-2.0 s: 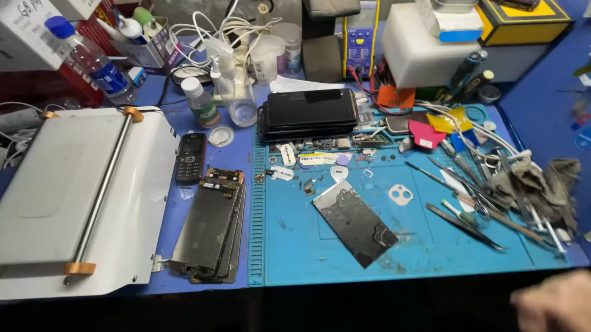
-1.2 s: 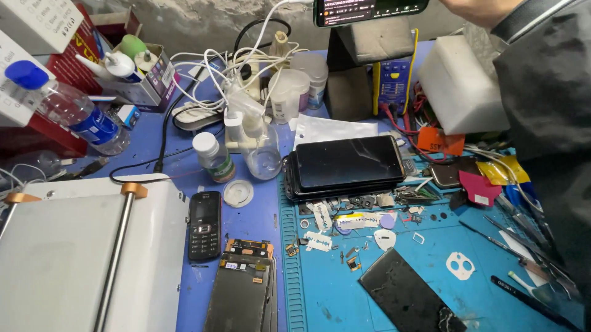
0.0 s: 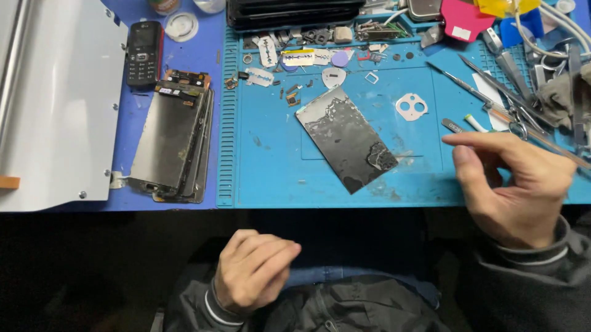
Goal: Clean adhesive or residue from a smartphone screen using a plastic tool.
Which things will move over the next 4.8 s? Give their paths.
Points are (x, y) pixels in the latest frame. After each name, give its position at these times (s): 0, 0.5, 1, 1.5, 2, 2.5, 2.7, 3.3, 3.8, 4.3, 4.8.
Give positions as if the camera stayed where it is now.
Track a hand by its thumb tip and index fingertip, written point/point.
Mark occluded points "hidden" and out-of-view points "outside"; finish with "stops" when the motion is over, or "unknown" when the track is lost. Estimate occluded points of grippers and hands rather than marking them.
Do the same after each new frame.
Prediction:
black smartphone screen panel with adhesive residue: (346, 140) (355, 143) (363, 147) (347, 158) (352, 151) (353, 157) (354, 158) (355, 156) (354, 158) (357, 169) (360, 169)
blue plastic scraper card: (524, 26) (524, 26) (524, 26) (524, 26) (524, 26) (524, 26) (524, 26) hidden hidden (570, 60) (449, 149)
left hand: (284, 256)/(292, 244) (349, 141)/(383, 117) (332, 155)/(389, 95) (349, 185)/(347, 117) (332, 172)/(335, 136) (331, 173)/(334, 140) (329, 172)/(333, 141) (327, 166)/(331, 138) (326, 168)/(330, 142) (354, 194)/(332, 134) (356, 200)/(337, 142)
right hand: (458, 151)/(456, 144) (462, 158)/(452, 149) (459, 149)/(451, 137) (488, 60)/(498, 40) outside (542, 0)/outside outside outside (556, 29)/(583, 13) (555, 103)/(525, 114) (463, 176)/(461, 125)

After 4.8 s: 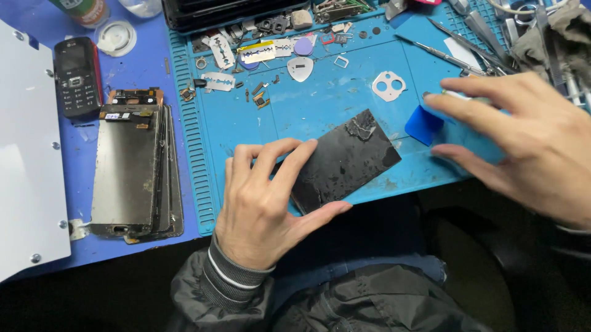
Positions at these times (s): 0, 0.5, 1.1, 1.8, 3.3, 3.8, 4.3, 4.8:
black smartphone screen panel with adhesive residue: (340, 162) (335, 153) (326, 153) (323, 153) (321, 155) (322, 155) stops
blue plastic scraper card: (427, 125) (442, 138) (442, 132) (447, 146) (398, 135) (404, 145) (386, 138) (393, 144)
left hand: (345, 201)/(313, 143) (342, 191)/(307, 142) (322, 193)/(314, 153) (324, 188)/(313, 149) (349, 161)/(354, 148) (352, 159)/(356, 147) (352, 164)/(356, 158) (354, 163)/(356, 157)
right hand: (446, 152)/(436, 100) (443, 141)/(452, 109) (443, 157)/(437, 138) (455, 169)/(445, 142) (396, 158)/(389, 135) (401, 168)/(392, 146) (388, 160)/(381, 140) (394, 166)/(385, 145)

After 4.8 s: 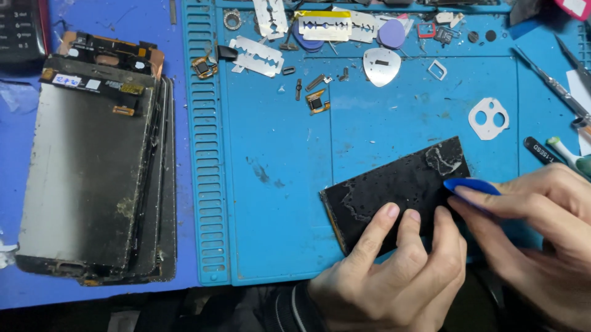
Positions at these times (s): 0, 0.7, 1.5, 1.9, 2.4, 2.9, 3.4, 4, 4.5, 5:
black smartphone screen panel with adhesive residue: (400, 199) (396, 197) (399, 196) (399, 200) (400, 200) (426, 247) (453, 241) (434, 226) (426, 225) (424, 229)
blue plastic scraper card: (472, 190) (464, 175) (462, 173) (458, 167) (521, 174) (483, 200) (490, 170) (481, 154) (456, 183) (453, 183)
left hand: (452, 233)/(451, 220) (451, 243)/(450, 222) (451, 241)/(453, 220) (451, 248)/(454, 223) (444, 242)/(453, 225) (512, 271)/(510, 239) (495, 280)/(506, 273) (443, 288)/(449, 243) (450, 260)/(468, 231) (435, 267)/(445, 241)
right hand: (464, 217)/(465, 192) (457, 202)/(465, 183) (454, 198)/(459, 178) (452, 189)/(460, 177) (496, 198)/(513, 183) (480, 223)/(480, 206) (489, 197)/(488, 175) (484, 180)/(483, 160) (470, 212)/(468, 188) (457, 204)/(454, 162)

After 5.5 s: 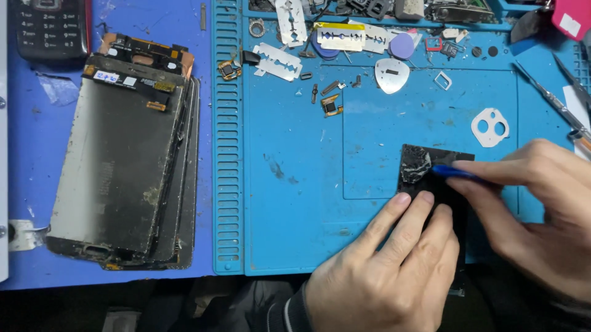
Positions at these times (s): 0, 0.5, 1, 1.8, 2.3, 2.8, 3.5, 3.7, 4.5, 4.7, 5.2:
blue plastic scraper card: (454, 172) (451, 173) (461, 178) (449, 186) (443, 186) (436, 189) (434, 182) (425, 180) (434, 185) (418, 184) (421, 186)
left hand: (446, 254)/(452, 223) (442, 260)/(453, 224) (443, 271)/(454, 228) (444, 274)/(455, 224) (441, 278)/(453, 224) (441, 284)/(452, 227) (439, 276)/(450, 228) (438, 280)/(448, 227) (440, 287)/(447, 231) (440, 289)/(448, 233) (435, 282)/(445, 232)
right hand: (465, 188)/(470, 164) (464, 188)/(463, 168) (464, 195)/(467, 177) (457, 198)/(458, 181) (452, 199)/(455, 185) (447, 199)/(449, 184) (445, 198)/(447, 183) (443, 199)/(446, 183) (444, 201)/(441, 185) stops

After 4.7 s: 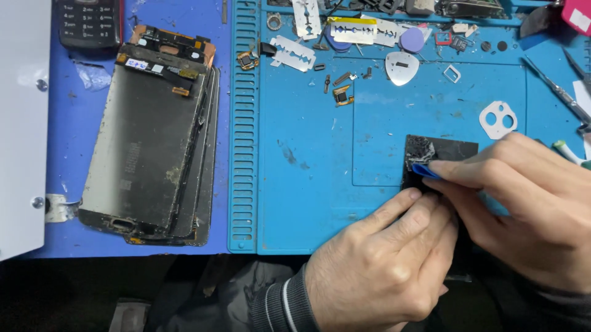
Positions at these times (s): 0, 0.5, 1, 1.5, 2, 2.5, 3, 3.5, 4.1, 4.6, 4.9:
left hand: (443, 272)/(454, 217) (439, 264)/(451, 216) (440, 260)/(450, 213) (441, 258)/(451, 215) (438, 260)/(448, 218) (438, 262)/(447, 221) (437, 263)/(445, 222) (437, 264)/(446, 221) (439, 263)/(447, 223) (441, 268)/(447, 226) (442, 276)/(450, 227)
right hand: (448, 187)/(445, 171) (450, 185)/(449, 171) (445, 189)/(443, 170) (443, 185)/(442, 169) (438, 180)/(436, 165) (442, 182)/(441, 168) (441, 179)/(440, 167) (435, 175)/(437, 164) (439, 185)/(444, 175) (435, 181)/(435, 169) (435, 182)/(435, 170)

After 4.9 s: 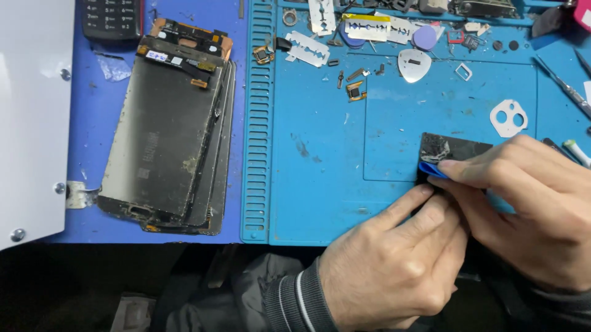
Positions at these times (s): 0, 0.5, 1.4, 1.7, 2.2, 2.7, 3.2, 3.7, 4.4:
blue plastic scraper card: (432, 171) (450, 174) (453, 163) (439, 159) (436, 162) (442, 169) (458, 167) (436, 157) (440, 162)
right hand: (444, 178)/(444, 165) (461, 187)/(468, 171) (464, 177)/(479, 174) (458, 174)/(465, 165) (456, 177)/(468, 175) (454, 178)/(463, 174) (464, 183)/(469, 170) (453, 171)/(464, 166) (452, 175)/(460, 165)

